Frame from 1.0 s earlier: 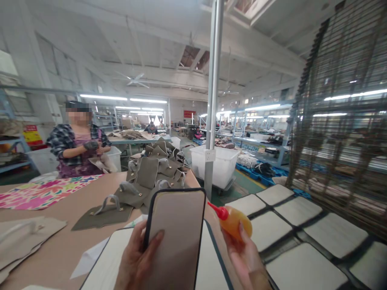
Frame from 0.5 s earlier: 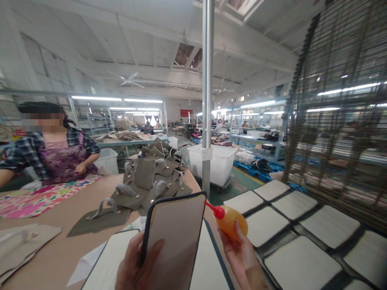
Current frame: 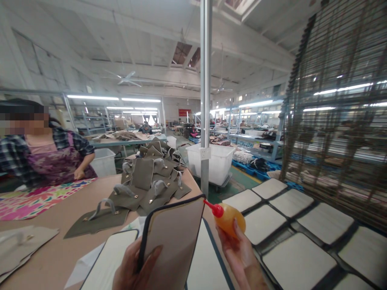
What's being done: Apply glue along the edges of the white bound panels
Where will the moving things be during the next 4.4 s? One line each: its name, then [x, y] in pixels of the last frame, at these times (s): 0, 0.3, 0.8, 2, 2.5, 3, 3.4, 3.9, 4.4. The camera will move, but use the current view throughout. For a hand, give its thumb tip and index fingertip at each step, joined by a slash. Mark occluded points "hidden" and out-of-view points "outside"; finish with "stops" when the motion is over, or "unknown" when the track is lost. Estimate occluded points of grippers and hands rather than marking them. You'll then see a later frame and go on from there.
glue squeeze bottle with red nozzle: [229, 220] [229, 220] [235, 223] [267, 240] [265, 235] [269, 238] [272, 245] [259, 212] [224, 202]
white panel with dark bound edge: [172, 250] [171, 251] [160, 245] hidden outside outside outside [159, 287] outside
left hand: [156, 246]/[147, 238] [156, 249]/[147, 240] [145, 221]/[135, 216] unknown
right hand: [232, 219]/[229, 217] [232, 216]/[228, 216] [238, 223]/[231, 216] [272, 243]/[257, 235] [270, 239]/[257, 233] [273, 242]/[263, 234] [275, 249]/[266, 239] [263, 216]/[259, 203] [221, 210]/[222, 191]

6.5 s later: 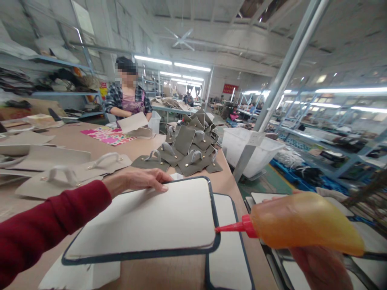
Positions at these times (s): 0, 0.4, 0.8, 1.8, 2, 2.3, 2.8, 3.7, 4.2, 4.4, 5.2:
glue squeeze bottle with red nozzle: hidden [306, 222] [305, 222] [293, 206] [288, 208] [281, 211] [271, 213] [257, 222] [255, 229] [245, 230] [294, 191]
white panel with dark bound edge: [151, 221] [156, 220] [166, 217] [174, 212] [173, 215] [174, 216] [173, 216] [180, 213] [181, 205] [176, 201] [173, 210]
left hand: [168, 194]/[178, 193] [171, 190]/[179, 188] [175, 187]/[183, 185] [181, 186]/[186, 185] [181, 186]/[186, 185] [182, 186]/[185, 186] [182, 183]/[183, 184] [183, 173]/[180, 174] [182, 170]/[178, 171] [181, 169]/[176, 170] [173, 186]/[176, 181]

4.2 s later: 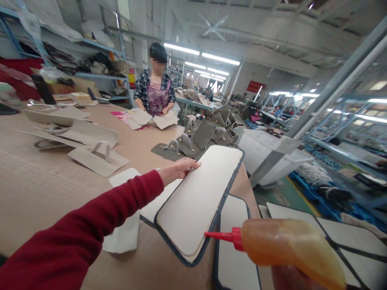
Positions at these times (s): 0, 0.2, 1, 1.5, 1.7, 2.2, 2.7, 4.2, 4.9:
glue squeeze bottle with red nozzle: [289, 246] [278, 244] [360, 218] [331, 228] [321, 236] [306, 244] [292, 247] [332, 232] [380, 254]
white panel with dark bound edge: [201, 200] [197, 195] [198, 204] [194, 206] [192, 208] [193, 210] [196, 205] [195, 207] [192, 199]
left hand: [206, 165]/[201, 165] [206, 164]/[199, 164] [202, 180]/[202, 175] [204, 176]/[202, 174] [205, 176]/[201, 174] [203, 171]/[198, 170] [203, 166]/[196, 167] [204, 170]/[197, 169] [196, 172]/[194, 169]
right hand: [274, 259]/[288, 237] [279, 252]/[283, 231] [345, 220]/[376, 214] [316, 232]/[341, 222] [306, 238]/[325, 222] [291, 248]/[307, 229] [279, 256]/[295, 235] [329, 237]/[341, 223] [381, 262]/[379, 238]

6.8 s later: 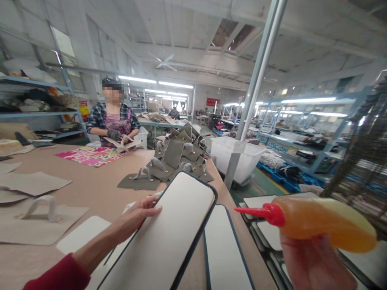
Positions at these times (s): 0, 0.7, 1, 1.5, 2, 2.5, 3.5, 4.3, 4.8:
glue squeeze bottle with red nozzle: [319, 221] [277, 226] [250, 251] outside outside [255, 218] [239, 208] [231, 214] [228, 222]
white panel with dark bound edge: [168, 236] [195, 247] [198, 251] [205, 253] [209, 259] [197, 245] [189, 222] [184, 229] [183, 230]
left hand: [164, 208]/[167, 201] [193, 214]/[192, 209] [193, 214]/[193, 210] [198, 220]/[198, 223] [196, 254]/[195, 240] [183, 240]/[189, 215] [177, 215]/[186, 192] [173, 220]/[185, 192] [173, 217]/[183, 191]
right hand: [317, 222]/[315, 205] [272, 230]/[281, 222] [247, 260]/[261, 240] outside outside [252, 221]/[263, 213] [238, 212]/[247, 203] [230, 219]/[238, 205] [230, 225]/[237, 213]

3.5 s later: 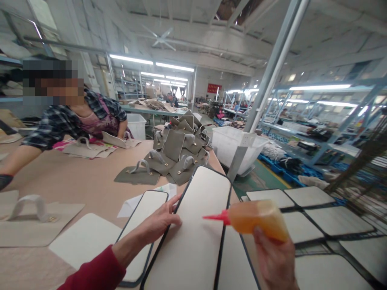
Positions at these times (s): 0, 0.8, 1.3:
glue squeeze bottle with red nozzle: [255, 219] [246, 227] [242, 237]
white panel with dark bound edge: [193, 232] [188, 243] [187, 243]
left hand: [179, 225]/[189, 194] [176, 234]/[188, 196] [175, 230]/[185, 194]
right hand: [255, 226]/[264, 212] [246, 235]/[253, 215] [246, 244]/[251, 224]

